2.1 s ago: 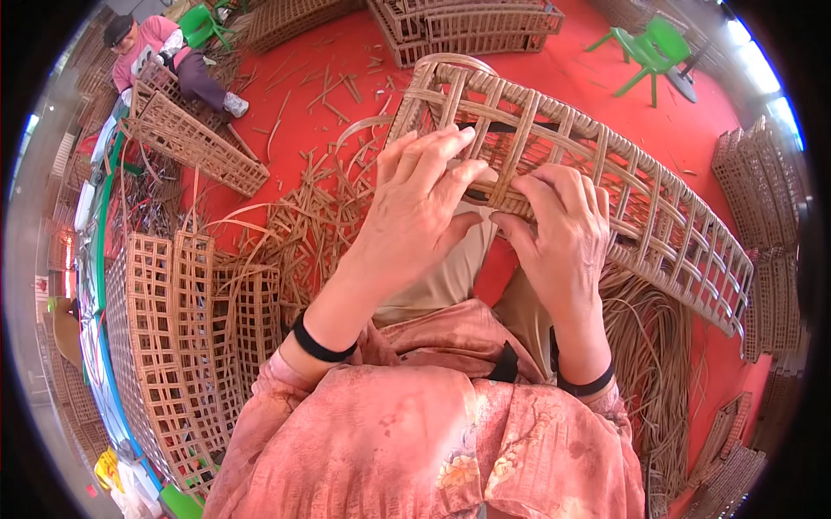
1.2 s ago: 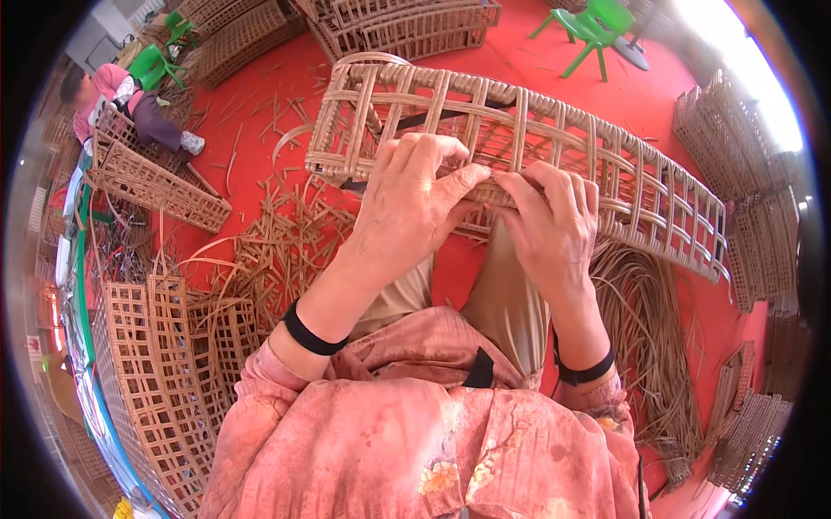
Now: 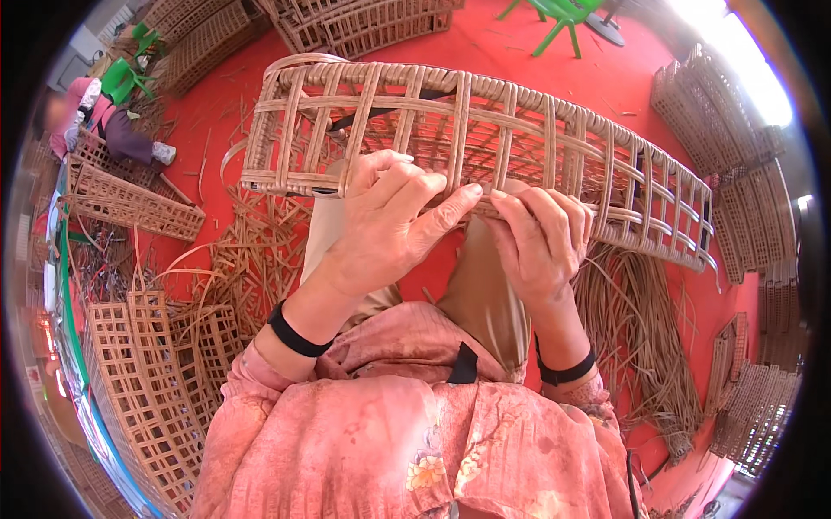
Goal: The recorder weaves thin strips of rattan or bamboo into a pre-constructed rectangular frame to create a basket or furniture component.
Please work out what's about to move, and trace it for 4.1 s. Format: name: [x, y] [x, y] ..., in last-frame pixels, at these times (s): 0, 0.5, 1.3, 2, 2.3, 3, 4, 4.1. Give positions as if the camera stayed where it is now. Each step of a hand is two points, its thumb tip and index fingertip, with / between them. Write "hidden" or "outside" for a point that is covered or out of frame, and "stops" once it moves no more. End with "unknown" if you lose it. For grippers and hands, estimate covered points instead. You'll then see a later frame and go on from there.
woven rattan basket frame: [483, 140] [480, 142] [484, 150] [506, 161] [504, 162] [522, 171] [527, 198] [521, 197]
left hand: [449, 213]/[477, 192] [502, 240]/[530, 197] [520, 241]/[550, 206] [547, 252]/[579, 214] [576, 262]/[609, 239] [611, 281]/[647, 256] [619, 313]/[660, 289] [627, 316]/[664, 291]
right hand: [492, 214]/[498, 195] [543, 233]/[563, 195] [560, 246]/[577, 219] [589, 250]/[606, 235] [606, 262]/[629, 241] [634, 275]/[662, 250] [697, 322]/[698, 319] [691, 311]/[686, 300]

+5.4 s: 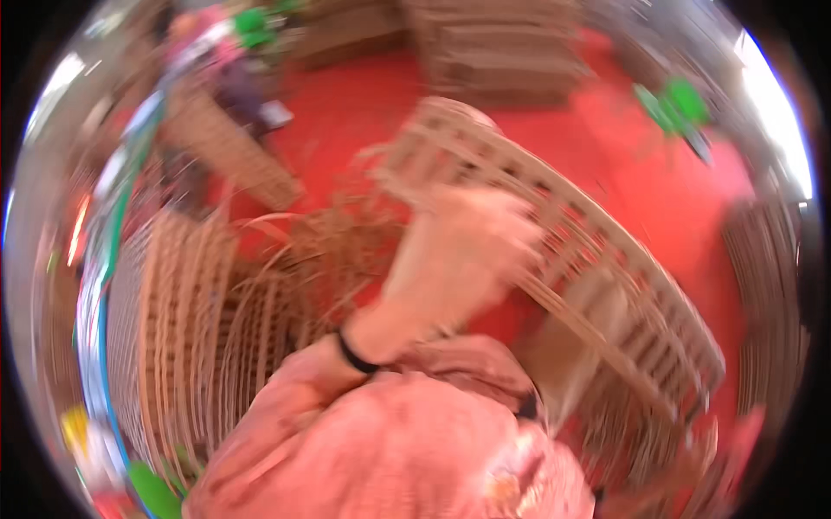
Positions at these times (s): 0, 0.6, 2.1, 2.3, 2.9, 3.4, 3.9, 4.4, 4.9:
woven rattan basket frame: [571, 247] [551, 256] [523, 199] [515, 208] [515, 208] [521, 179] [548, 189] [401, 150] [401, 150]
long rattan strip: hidden [729, 378] [706, 273] [684, 331] [438, 133] [505, 47] [573, 83] [394, 74] [322, 168]
left hand: [534, 275]/[536, 263] [343, 158]/[353, 157] [600, 238]/[627, 189] [574, 273]/[605, 227] [304, 77]/[313, 59] [411, 106]/[427, 117] [439, 147]/[445, 149] [270, 125]/[284, 116] [223, 203]/[240, 193]
right hand: [711, 437]/[711, 428] [715, 365]/[714, 359] [644, 270]/[645, 225] [676, 276]/[657, 257] [693, 295]/[682, 277] [657, 254]/[643, 242] [697, 260]/[683, 252] [742, 233]/[710, 208] [545, 105]/[516, 104]

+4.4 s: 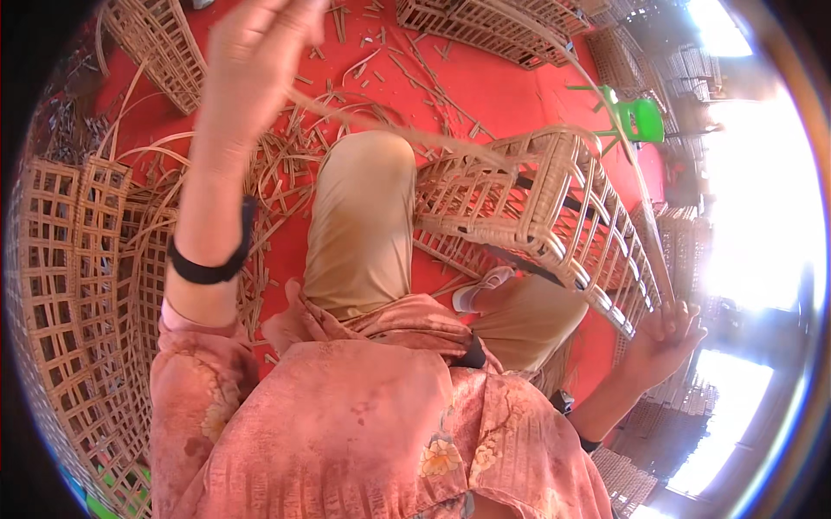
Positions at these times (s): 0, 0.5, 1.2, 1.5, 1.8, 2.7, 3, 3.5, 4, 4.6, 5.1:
woven rattan basket frame: [565, 221] [565, 221] [565, 221] [565, 221] [565, 221] [613, 217] [614, 247] [597, 305] [591, 342] [595, 341] [595, 336]
long rattan strip: [571, 58] [405, 116] [421, 201] [420, 212] [419, 233] [538, 135] [521, 156] [499, 229] [478, 279] [506, 305] [525, 309]
left hand: outside [151, 110]/[183, 95] outside/[486, 511] [589, 433]/[567, 421] [581, 300]/[565, 318] [514, 133]/[492, 140] [488, 138]/[461, 151] [474, 223]/[448, 221] [469, 277]/[439, 266] [495, 273]/[492, 249] [510, 310]/[533, 292]
right hand: [702, 332]/[692, 307] [674, 214]/[652, 187] [634, 253]/[543, 197] [634, 207]/[590, 199] [615, 213]/[581, 211] [548, 199]/[569, 185] [520, 230]/[548, 210] [483, 302]/[511, 284] [510, 318]/[528, 301] [522, 317]/[530, 317] [558, 324]/[566, 292]

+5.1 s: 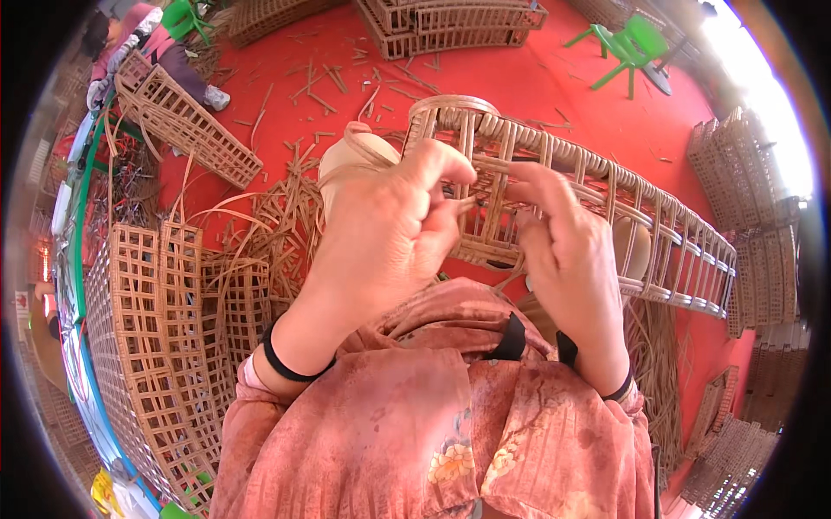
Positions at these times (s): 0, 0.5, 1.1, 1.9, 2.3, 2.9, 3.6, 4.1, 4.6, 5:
woven rattan basket frame: [578, 208] [580, 207] [586, 213] [608, 219] [599, 221] [629, 230] [624, 230] [664, 236] [658, 236] [586, 224]
long rattan strip: [467, 202] [495, 206] [540, 218] [599, 230] [600, 242] [673, 274] [639, 259] [694, 280] [679, 266] [690, 289]
left hand: [446, 207]/[450, 177] [472, 193]/[479, 167] [528, 214]/[527, 186] [583, 236]/[595, 206] [595, 243]/[611, 220] [655, 270]/[658, 256] [635, 265]/[646, 246] [679, 275]/[685, 258] [665, 273]/[672, 253] [666, 317]/[672, 298]
right hand: [530, 213]/[516, 175] [518, 214]/[518, 197] [583, 230]/[574, 188] [640, 249]/[639, 233] [627, 248]/[623, 239] [689, 277]/[686, 279] [661, 267]/[653, 257] [707, 290]/[708, 291] [688, 274]/[686, 263] [679, 308]/[677, 307]

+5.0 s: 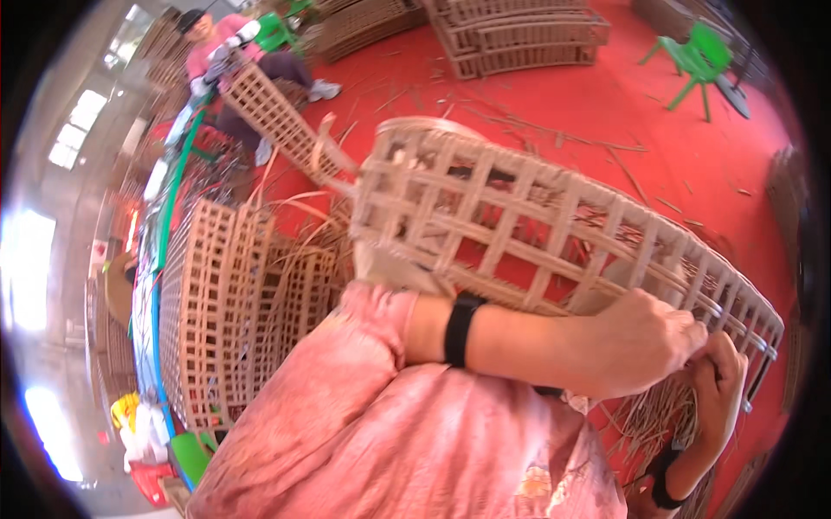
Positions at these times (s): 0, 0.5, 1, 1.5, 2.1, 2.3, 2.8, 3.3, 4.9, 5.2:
woven rattan basket frame: [571, 240] [612, 232] [611, 226] [616, 230] [639, 251] [635, 255] [646, 259] [655, 268] [684, 281] [646, 271]
long rattan strip: [708, 335] [649, 287] [648, 283] [664, 308] [685, 330] [691, 343] [708, 366] [715, 351] [743, 370] [743, 375]
left hand: [669, 368]/[680, 344] [639, 282]/[640, 271] [625, 277]/[626, 271] [648, 295]/[657, 285] [676, 327]/[695, 321] [674, 335]/[690, 328] [698, 350]/[713, 343] [703, 351]/[724, 343] [742, 373]/[741, 367] [730, 370]/[727, 362]
right hand: [700, 360]/[697, 357] [650, 346]/[652, 322] [664, 333]/[672, 299] [676, 337]/[676, 325] [700, 353]/[708, 332] [695, 352]/[704, 325] [718, 389]/[723, 374] [726, 374]/[730, 358] [726, 365]/[740, 365] [735, 396]/[764, 382]

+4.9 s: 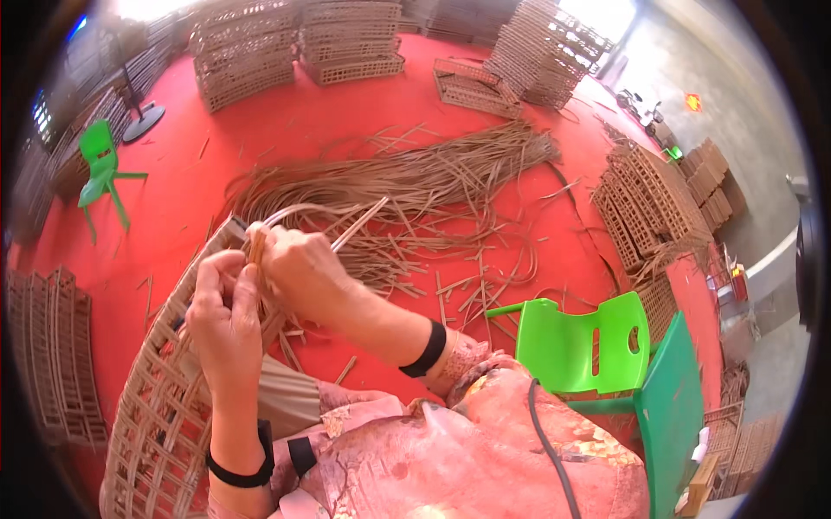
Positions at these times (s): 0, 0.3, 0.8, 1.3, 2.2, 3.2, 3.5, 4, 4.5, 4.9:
woven rattan basket frame: [162, 389] [180, 394] [179, 399] [173, 375] [171, 357] [192, 333] [193, 324] [201, 316] [202, 322] [202, 325]
long rattan strip: [257, 247] [261, 246] [276, 232] outside outside outside stops
left hand: [244, 267]/[243, 263] [246, 281]/[244, 281] [273, 260]/[270, 267] [319, 233]/[310, 226] outside unknown
right hand: [260, 265]/[263, 241] [292, 240]/[275, 199] [294, 244]/[281, 204] [322, 220]/[308, 206] [364, 139]/[352, 163] [349, 146]/[341, 160] [353, 144]/[344, 157] [361, 140]/[352, 150] [380, 141]/[369, 149] [397, 143]/[385, 150]

